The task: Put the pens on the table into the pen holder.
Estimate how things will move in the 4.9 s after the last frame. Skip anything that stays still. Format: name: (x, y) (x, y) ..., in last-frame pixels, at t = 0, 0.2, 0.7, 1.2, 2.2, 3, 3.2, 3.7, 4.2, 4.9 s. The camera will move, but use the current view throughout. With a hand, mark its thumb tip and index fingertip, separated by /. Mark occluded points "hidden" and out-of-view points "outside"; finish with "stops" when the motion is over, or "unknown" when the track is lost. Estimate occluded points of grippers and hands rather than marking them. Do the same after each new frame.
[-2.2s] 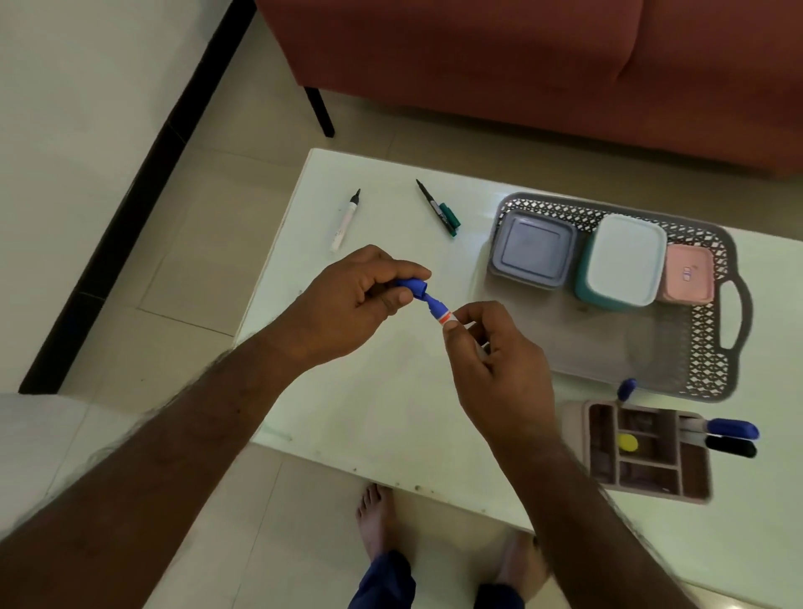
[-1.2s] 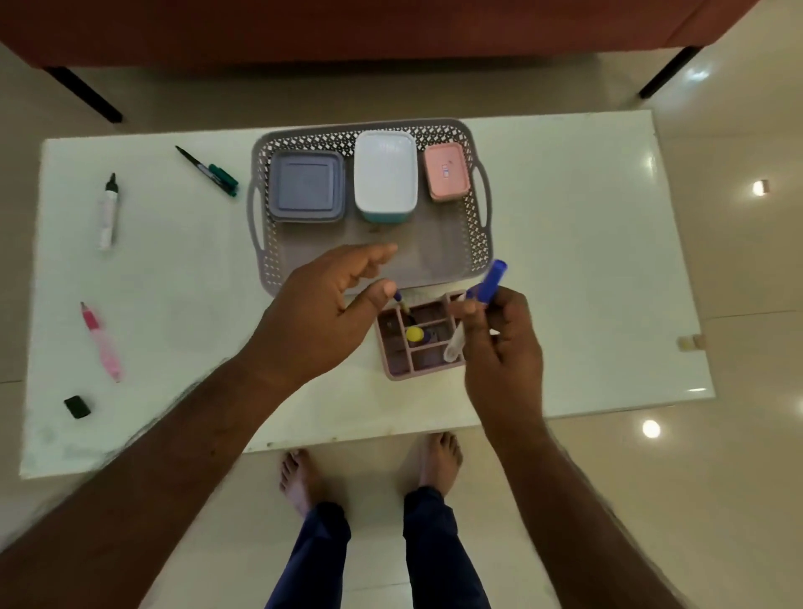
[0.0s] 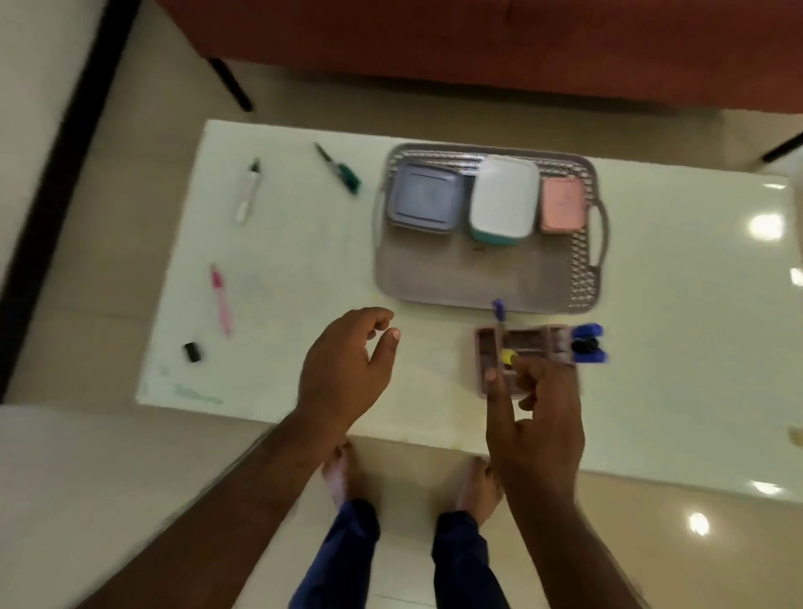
black and white marker: (247, 192) (247, 192) (247, 192) (252, 179) (333, 286) (473, 320) (502, 330) (646, 398) (621, 370) (586, 375)
black marker cap: (192, 352) (192, 352) (192, 352) (197, 351) (262, 256) (462, 297) (499, 306) (686, 402) (648, 365) (600, 388)
left hand: (393, 331)/(389, 318) (263, 322)/(255, 312) (197, 342)/(178, 330) (203, 352)/(194, 345) (258, 259)/(265, 244) (450, 284)/(470, 264) (489, 288)/(515, 268) (592, 342)/(599, 313) (537, 382)/(532, 367) (516, 398)/(507, 362)
right hand: (496, 377)/(516, 368) (362, 327)/(371, 314) (264, 255)/(271, 238) (211, 230)/(234, 201) (320, 287)/(326, 297) (474, 322)/(465, 337) (512, 333)/(481, 341) (631, 391)/(635, 385) (600, 368)/(611, 364) (572, 395)/(597, 374)

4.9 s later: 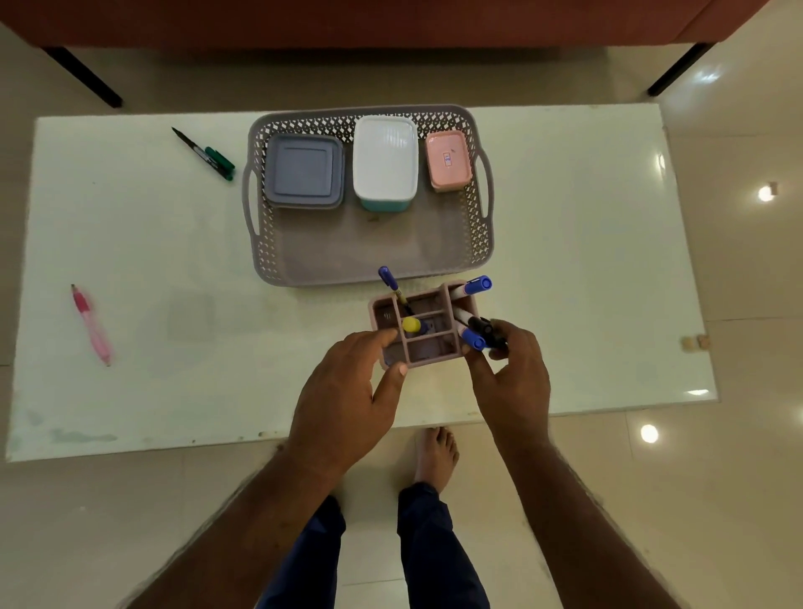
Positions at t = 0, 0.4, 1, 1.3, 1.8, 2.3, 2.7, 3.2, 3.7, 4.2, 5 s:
thin dark green pen: (201, 152) (201, 152) (201, 152) (192, 145) (189, 201) (203, 285) (172, 250) (215, 234) (286, 239) (309, 254) (421, 230)
green pen cap: (220, 159) (220, 159) (220, 159) hidden hidden hidden (218, 266) (286, 200) (344, 200) (343, 236) (457, 209)
left hand: (405, 365)/(394, 331) (310, 355)/(301, 321) (184, 325)/(162, 295) (188, 288)/(163, 257) (173, 280)/(168, 272) (193, 278)/(185, 290) (160, 242)/(164, 252) (210, 223)/(221, 215) (293, 230)/(299, 224) (326, 251)/(328, 235) (352, 287)/(343, 254)
right hand: (471, 349)/(492, 323) (487, 367)/(535, 333) (145, 204)/(161, 175) (175, 179)/(181, 156) (190, 224)/(188, 210) (225, 348)/(208, 327) (206, 271)/(209, 250) (270, 214)/(271, 184) (353, 197)/(340, 179) (356, 231)/(344, 216) (457, 229)/(463, 195)

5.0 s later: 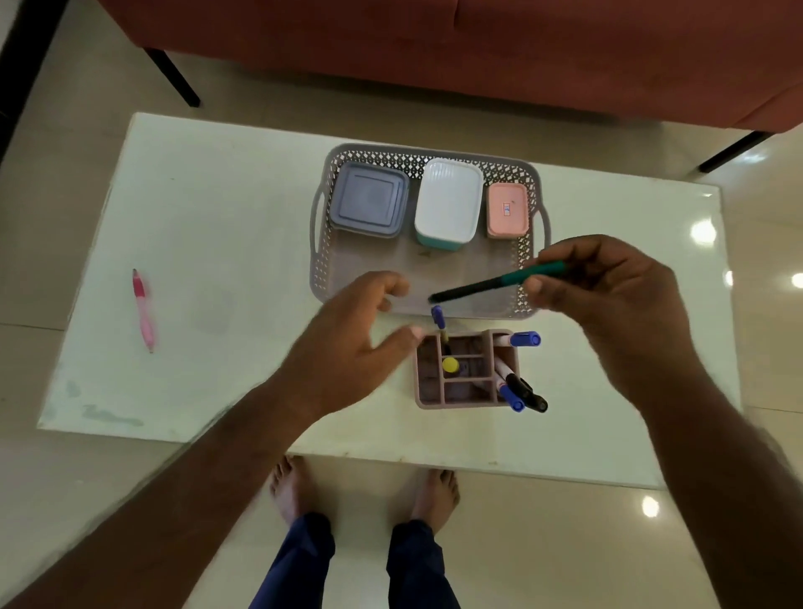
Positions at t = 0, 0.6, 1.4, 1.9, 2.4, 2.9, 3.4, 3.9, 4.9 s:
blue and white marker: (507, 393) (507, 393) (507, 393) (507, 393) (507, 393) (507, 393) (507, 393) (507, 393) (485, 289)
blue marker cap: (512, 399) (512, 399) (512, 399) (512, 399) (512, 399) (512, 399) (512, 399) (512, 399) (488, 290)
black and white marker: (519, 385) (519, 385) (519, 385) (519, 385) (519, 385) (519, 385) (519, 385) (519, 385) (508, 287)
black marker cap: (533, 401) (533, 401) (533, 401) (533, 401) (533, 401) (533, 401) (533, 401) (533, 401) (517, 293)
thin dark green pen: (492, 284) (462, 335) (458, 333) (458, 333) (458, 333) (458, 333) (458, 333) (458, 333) (432, 214)
green pen cap: (533, 272) (469, 322) hidden hidden (465, 322) (465, 322) (465, 322) (465, 322) (432, 196)
pink pen: (143, 310) (143, 310) (147, 307) (313, 242) (462, 260) (490, 326) (478, 329) (485, 329) (471, 218)
pink compartment pen holder: (465, 369) (465, 369) (465, 369) (465, 369) (465, 369) (465, 369) (465, 369) (465, 369) (441, 265)
left hand: (415, 327)/(408, 291) (193, 331)/(154, 323) (157, 333)/(148, 338) (293, 280)/(295, 278) (441, 277)/(435, 263) (440, 353)/(416, 297) (430, 363)/(401, 314) (422, 372)/(409, 364) (391, 259)/(385, 277)
right hand: (530, 290)/(540, 259) (474, 329)/(463, 313) (371, 265)/(383, 253) (341, 284)/(348, 226) (461, 271)/(459, 251) (496, 322)/(496, 316) (488, 331)/(483, 311) (563, 355)/(558, 353) (512, 273)/(505, 267)

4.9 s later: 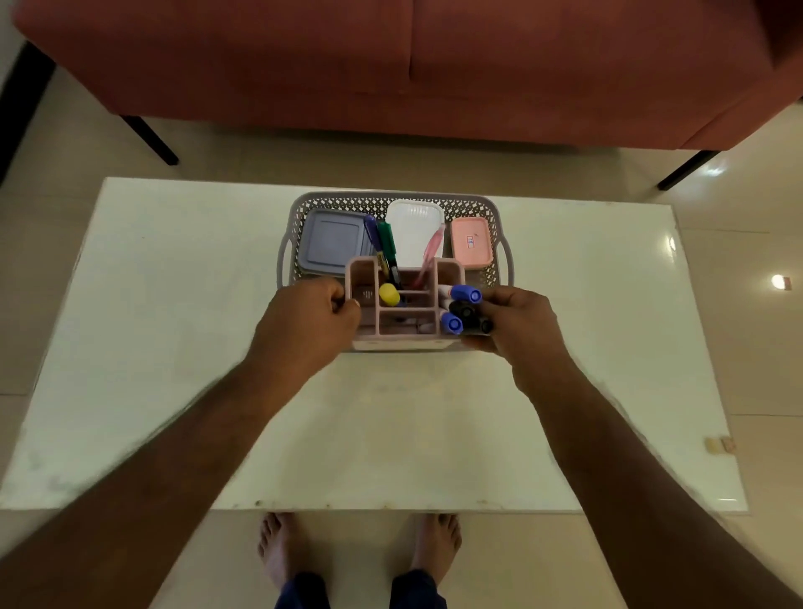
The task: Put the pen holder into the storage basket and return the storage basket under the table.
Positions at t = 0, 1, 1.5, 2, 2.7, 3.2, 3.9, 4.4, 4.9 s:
blue and white marker: (449, 323) (423, 324) (423, 331) (343, 453) outside outside outside (258, 508) (287, 438)
blue marker cap: (452, 324) (424, 326) (424, 333) (347, 465) outside outside outside (258, 511) (288, 440)
black and white marker: (472, 319) (440, 323) (442, 331) (386, 460) outside outside outside (268, 509) (296, 438)
black marker cap: (481, 324) (446, 327) (448, 336) (401, 476) outside outside outside (272, 514) (301, 440)
thin dark green pen: (390, 255) (378, 267) (377, 271) (239, 309) hidden outside outside (226, 467) hidden
green pen cap: (386, 239) (374, 255) (373, 259) (234, 283) hidden outside outside (223, 458) hidden
pink pen: (429, 255) (412, 268) (411, 272) (325, 313) outside outside outside (252, 463) hidden
pink compartment pen holder: (405, 303) (390, 309) (388, 313) (265, 400) outside outside outside (235, 491) (261, 437)
gray storage basket: (395, 269) (395, 269) (392, 274) (252, 316) hidden outside outside (232, 485) (261, 440)
left hand: (352, 302)/(348, 320) (287, 263)/(258, 254) (281, 271)/(283, 288) outside unknown
right hand: (473, 305)/(465, 300) (502, 272)/(527, 258) (507, 285)/(499, 287) (538, 356)/(524, 345) unknown

